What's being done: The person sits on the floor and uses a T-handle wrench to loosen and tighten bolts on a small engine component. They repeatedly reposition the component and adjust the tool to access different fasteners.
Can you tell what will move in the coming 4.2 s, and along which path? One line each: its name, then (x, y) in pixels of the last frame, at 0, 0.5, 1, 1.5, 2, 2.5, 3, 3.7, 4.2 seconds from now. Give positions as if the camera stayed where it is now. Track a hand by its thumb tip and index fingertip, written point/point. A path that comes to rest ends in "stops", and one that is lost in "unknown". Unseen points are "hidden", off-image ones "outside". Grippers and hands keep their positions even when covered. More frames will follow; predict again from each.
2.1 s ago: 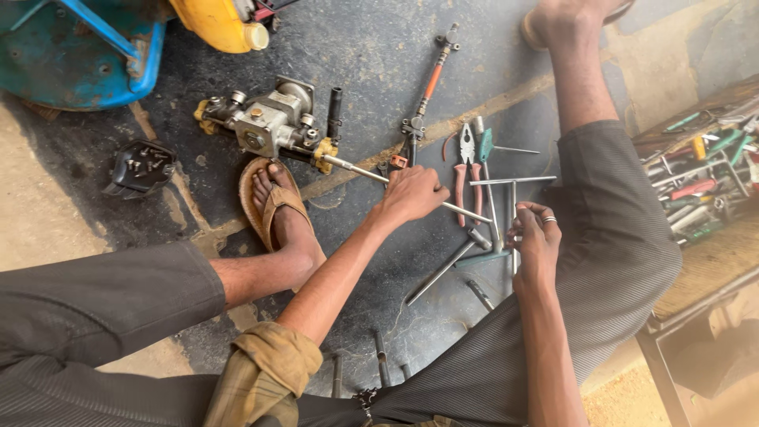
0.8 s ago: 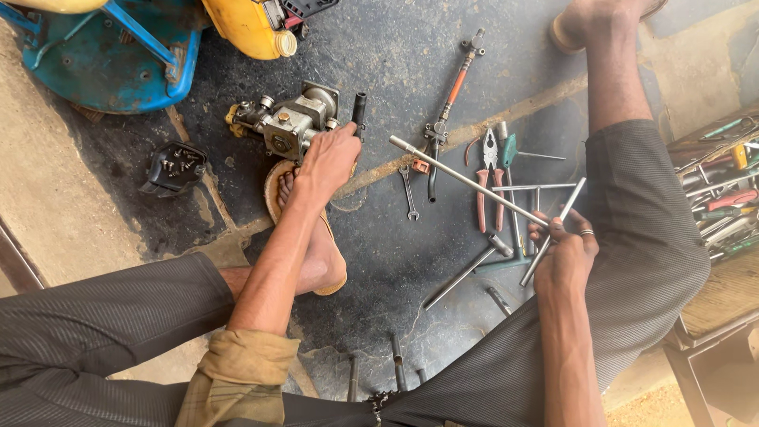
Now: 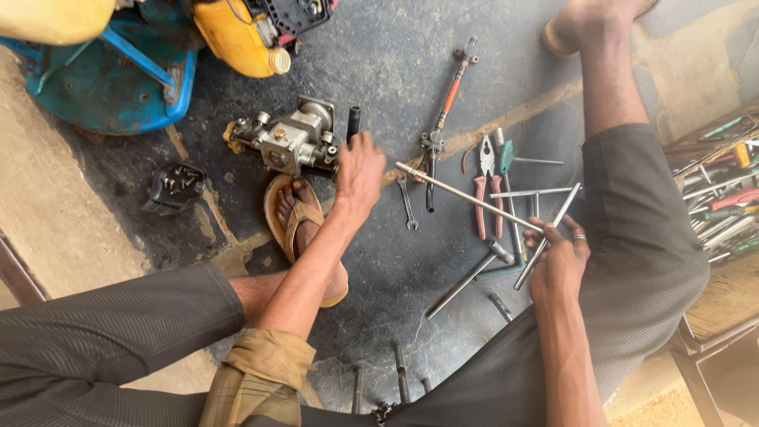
long steel T-handle socket wrench: (477, 202) (473, 203) (469, 204) (469, 207) (469, 207) (475, 204) (519, 189) (495, 195) (490, 195)
left hand: (360, 172)/(359, 165) (363, 168)/(354, 174) (353, 167)/(357, 165) (350, 167)/(355, 161) (352, 163)/(358, 159) (366, 163)/(373, 159) (423, 166)/(417, 169) (191, 179)/(181, 163) (213, 150)/(195, 117)
right hand: (549, 227)/(559, 214) (545, 225)/(552, 212) (540, 226)/(548, 211) (538, 227)/(546, 211) (536, 225)/(546, 212) (548, 217)/(559, 202) (593, 218)/(605, 211) (529, 225)/(526, 225) (515, 227)/(518, 230)

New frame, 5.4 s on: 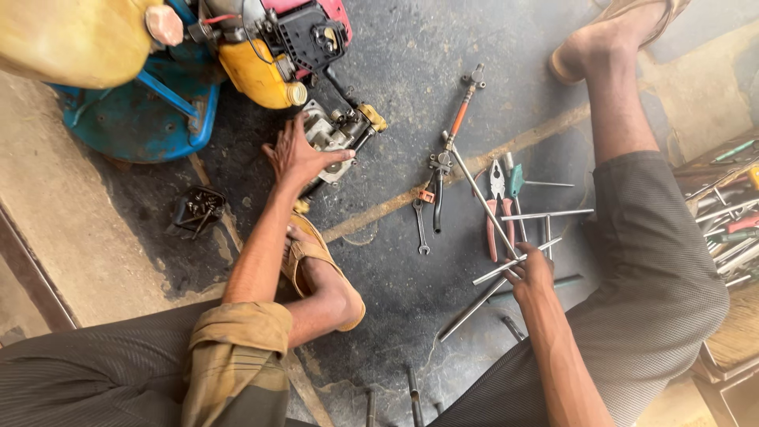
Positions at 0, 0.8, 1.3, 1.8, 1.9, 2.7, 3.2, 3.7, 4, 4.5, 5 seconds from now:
long steel T-handle socket wrench: (489, 210) (485, 197) (476, 191) (467, 178) (469, 177) (483, 175) (562, 210) (610, 168) (588, 149) (568, 137) (547, 146)
metal pump assembly with brass ends: (328, 142) (355, 144) (355, 142) (356, 147) (358, 144) (404, 152) (426, 145) (428, 148) (422, 150) (423, 149) (428, 149)
left hand: (354, 157)/(304, 110) (379, 184)/(326, 177) (383, 190)/(365, 190) (371, 204)/(356, 193) (362, 202)/(349, 188) (398, 159)/(378, 128) (452, 153)/(436, 123) (466, 161)/(453, 130) (469, 160)/(456, 129) (462, 161)/(460, 130) (451, 172)/(473, 148)
right hand: (521, 245)/(518, 247) (508, 222)/(491, 223) (496, 222)/(487, 222) (484, 217)/(482, 215) (487, 216)/(486, 215) (512, 210)/(517, 203) (618, 201)/(620, 204) (751, 133)/(755, 150) (713, 96)/(718, 117) (671, 87)/(685, 99) (657, 33)/(674, 82)

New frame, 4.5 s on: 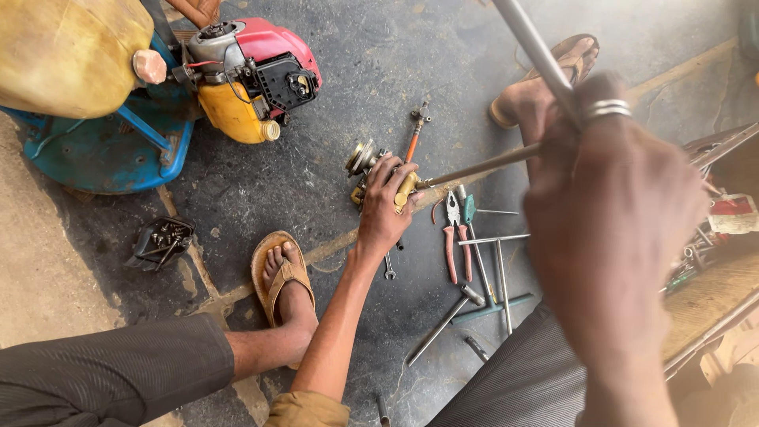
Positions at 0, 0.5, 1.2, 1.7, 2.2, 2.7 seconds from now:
long steel T-handle socket wrench: (492, 164) (479, 172) (467, 150) (424, 148) (414, 155) (393, 115)
left hand: (419, 194)/(416, 167) (410, 204)/(428, 182) (393, 185)/(405, 157) (387, 186)/(399, 171) (378, 185)/(395, 172) (377, 181)/(390, 170)
right hand: (554, 128)/(565, 137) (544, 93)/(559, 126) (547, 75)/(543, 74) (478, 80)/(469, 58) (433, 93)/(445, 102) (344, 91)/(416, 104)

